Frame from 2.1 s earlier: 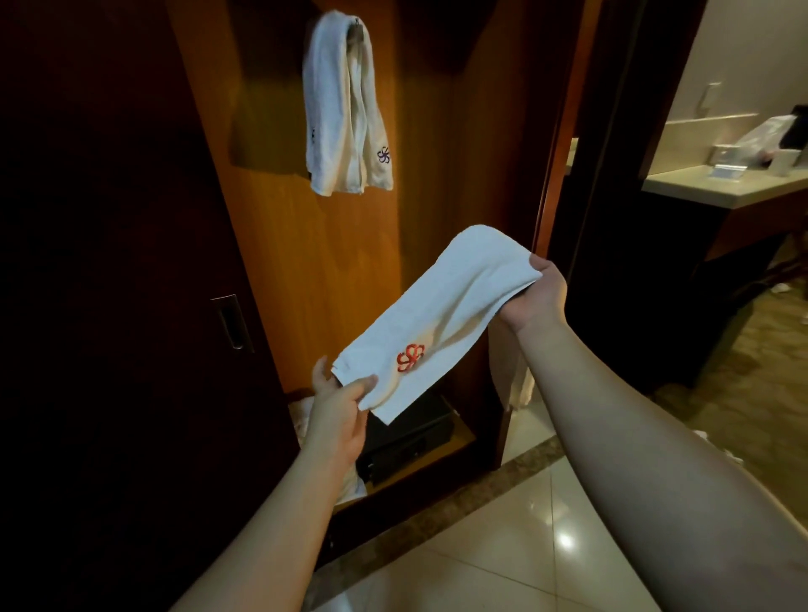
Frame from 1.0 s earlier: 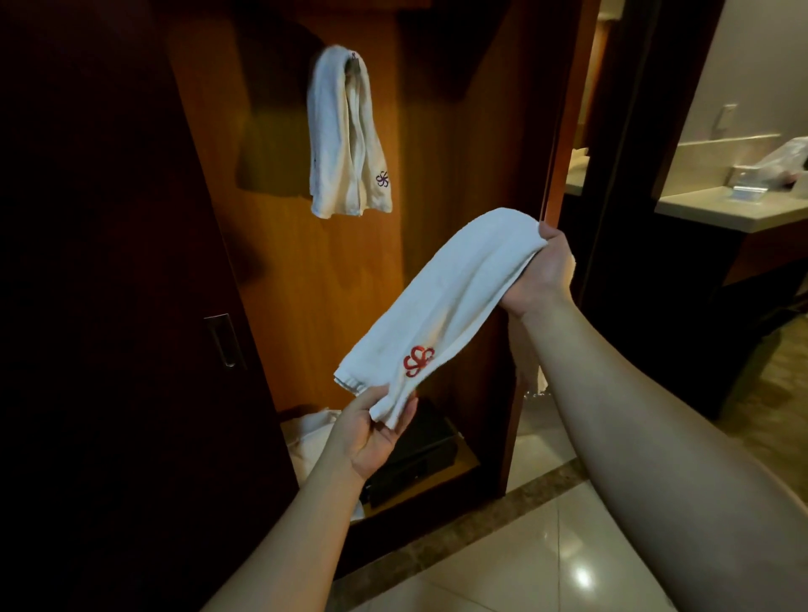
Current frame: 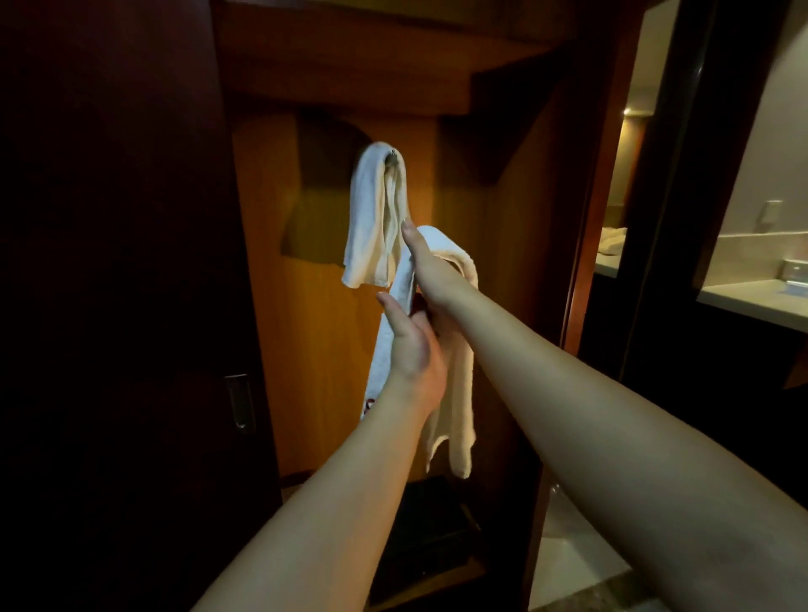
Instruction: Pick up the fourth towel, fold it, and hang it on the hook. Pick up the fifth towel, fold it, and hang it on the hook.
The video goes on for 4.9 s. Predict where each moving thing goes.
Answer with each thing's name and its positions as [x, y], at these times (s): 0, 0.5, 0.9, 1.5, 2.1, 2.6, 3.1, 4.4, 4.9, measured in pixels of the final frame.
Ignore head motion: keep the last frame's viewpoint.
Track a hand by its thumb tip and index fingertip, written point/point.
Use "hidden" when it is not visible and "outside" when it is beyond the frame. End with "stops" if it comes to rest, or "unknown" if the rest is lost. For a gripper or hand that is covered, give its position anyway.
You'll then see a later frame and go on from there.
white towel with red flower: [432, 245] [373, 236] [378, 190] [382, 126] [382, 146] [383, 146] [367, 161] hidden hidden
left hand: [382, 291]/[432, 294] [347, 232]/[354, 235] [328, 176]/[346, 186] [334, 116]/[360, 129] [346, 142]/[372, 157] [321, 139]/[337, 151] [369, 205]/[377, 218] [538, 455]/[536, 453] [690, 578]/[681, 580]
right hand: [396, 219]/[407, 264] [396, 228]/[398, 245] [414, 175]/[409, 196] [420, 106]/[412, 126] [425, 141]/[403, 155] [435, 149]/[421, 160] [398, 218]/[386, 227] [579, 490]/[591, 483] outside

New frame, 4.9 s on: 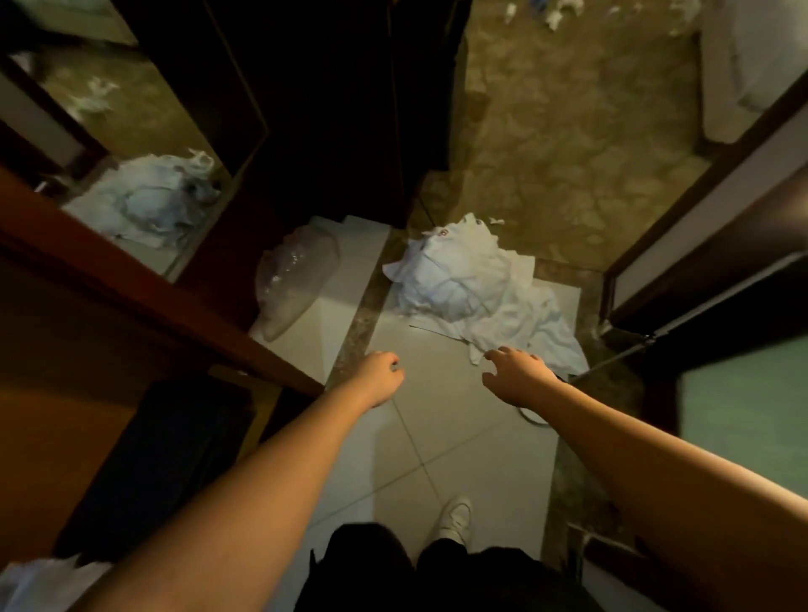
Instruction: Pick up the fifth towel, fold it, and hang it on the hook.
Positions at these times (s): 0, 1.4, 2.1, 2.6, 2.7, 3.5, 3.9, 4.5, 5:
white towel with pink flower: hidden [461, 275] [462, 260] [447, 223] [442, 221] [341, 281] [261, 461] hidden hidden
left hand: [398, 368]/[394, 365] [449, 269]/[451, 264] [459, 243]/[454, 248] [445, 199]/[445, 199] [440, 190]/[440, 188] [317, 202]/[329, 208] [140, 420]/[152, 392] unknown
right hand: [481, 373]/[485, 356] [465, 288]/[474, 277] [484, 251]/[484, 251] [475, 224]/[474, 217] [464, 219]/[467, 205] [321, 311]/[368, 271] [341, 440]/[351, 450] unknown

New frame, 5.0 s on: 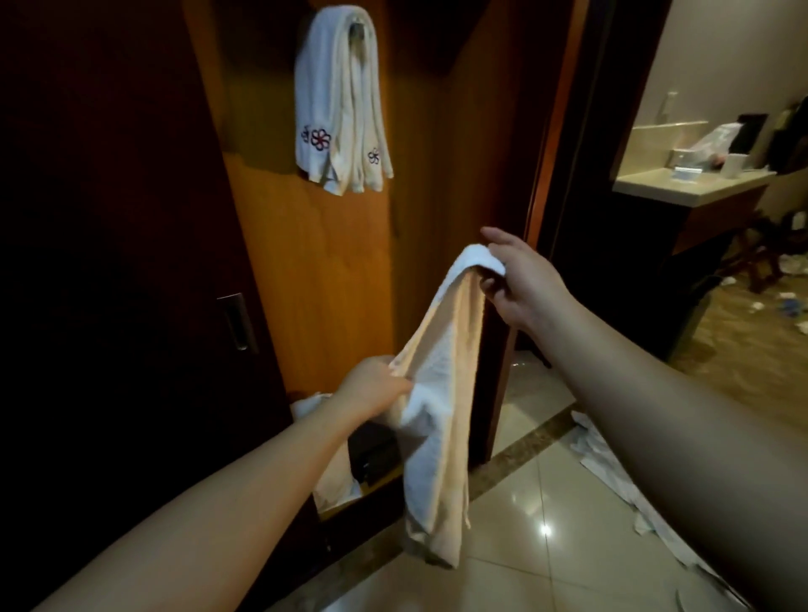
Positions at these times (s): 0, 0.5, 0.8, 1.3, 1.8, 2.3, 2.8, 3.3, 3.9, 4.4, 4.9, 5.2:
white towel with pink flower: [439, 391] [441, 400] [425, 389] [402, 407] [450, 547] [459, 582] [435, 561] [459, 515] [475, 454] [450, 423] [432, 440] [416, 434]
left hand: [412, 381]/[406, 364] [293, 316]/[294, 328] [271, 258]/[274, 265] [295, 248]/[306, 273] [438, 360]/[456, 374] [432, 387]/[453, 394] [426, 387]/[439, 401] [399, 403]/[371, 364] [421, 397]/[422, 361] [376, 285]/[394, 276] [358, 267]/[374, 263] [365, 278]/[378, 274]
right hand: [487, 253]/[482, 231] [565, 253]/[559, 230] [550, 246]/[548, 222] [523, 289]/[512, 292] [470, 348]/[442, 361] [460, 408]/[430, 400] [447, 430]/[454, 388] [467, 359]/[484, 349] [540, 316]/[544, 309] [563, 249]/[571, 246] [495, 317]/[469, 300] [496, 309]/[478, 304]

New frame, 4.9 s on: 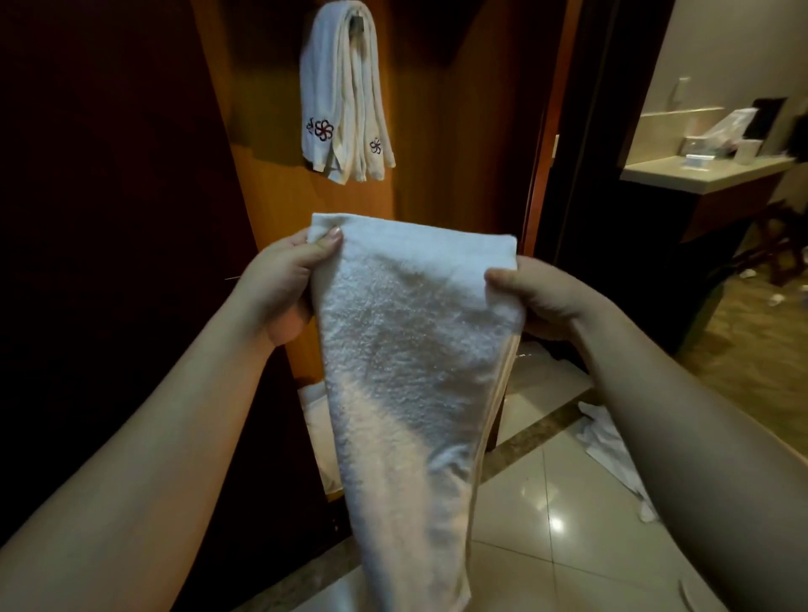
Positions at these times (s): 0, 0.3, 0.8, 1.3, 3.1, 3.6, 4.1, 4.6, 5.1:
white towel with pink flower: [410, 391] [398, 389] [391, 368] [403, 414] hidden [434, 410] [425, 368] [401, 331] [420, 309]
left hand: [343, 234]/[359, 232] [348, 242]/[363, 241] [329, 223]/[349, 225] [352, 281]/[368, 291] unknown
right hand: [466, 278]/[450, 269] [476, 278]/[461, 275] [476, 250]/[457, 248] [458, 316]/[445, 317] unknown

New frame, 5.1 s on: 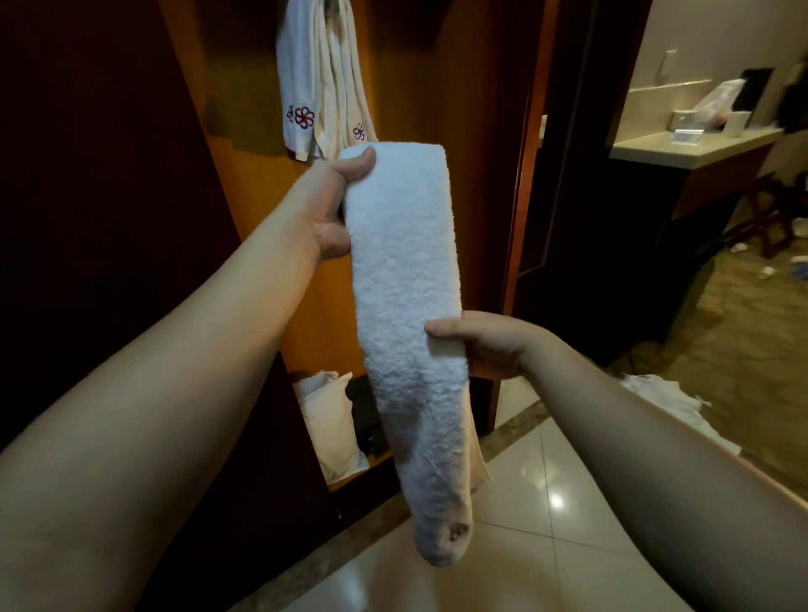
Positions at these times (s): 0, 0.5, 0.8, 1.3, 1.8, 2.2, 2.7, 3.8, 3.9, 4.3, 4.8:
white towel with pink flower: [407, 297] [409, 287] [419, 266] [410, 168] [435, 142] [413, 134] [428, 200] [435, 198] [426, 175] [376, 90] outside
left hand: [382, 166]/[384, 163] [398, 169]/[399, 181] [379, 197]/[403, 236] [403, 297]/[393, 274] [334, 321]/[337, 322] [282, 282]/[302, 279] [265, 270]/[272, 256] [338, 363]/[323, 348] [344, 347]/[330, 341] [347, 151]/[397, 171] outside/[365, 12]
right hand: [420, 331]/[405, 336] [418, 334]/[395, 328] [432, 231]/[412, 241] [426, 133]/[416, 150] [475, 96]/[480, 111] [482, 96]/[486, 121] [505, 166]/[498, 169] [480, 161]/[456, 181] [468, 140]/[440, 155] [395, 53]/[377, 88] outside

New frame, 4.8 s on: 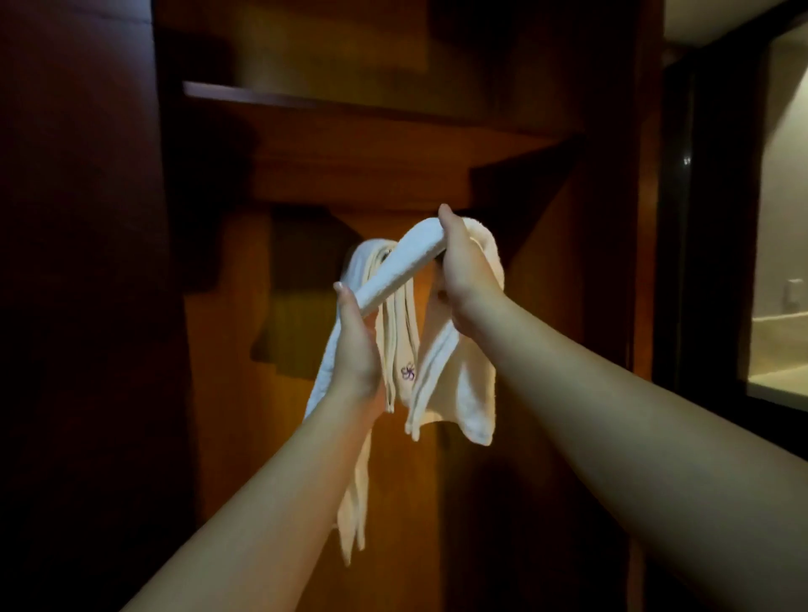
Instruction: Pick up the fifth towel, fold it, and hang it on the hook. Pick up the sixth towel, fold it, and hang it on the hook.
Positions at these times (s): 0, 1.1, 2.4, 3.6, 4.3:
white towel with pink flower: [407, 255] [371, 229] [368, 246] hidden hidden
left hand: [348, 281]/[403, 288] [317, 210]/[345, 226] [321, 364]/[335, 384] outside outside
right hand: [437, 212]/[429, 238] [412, 208]/[403, 227] [447, 355]/[438, 380] outside outside

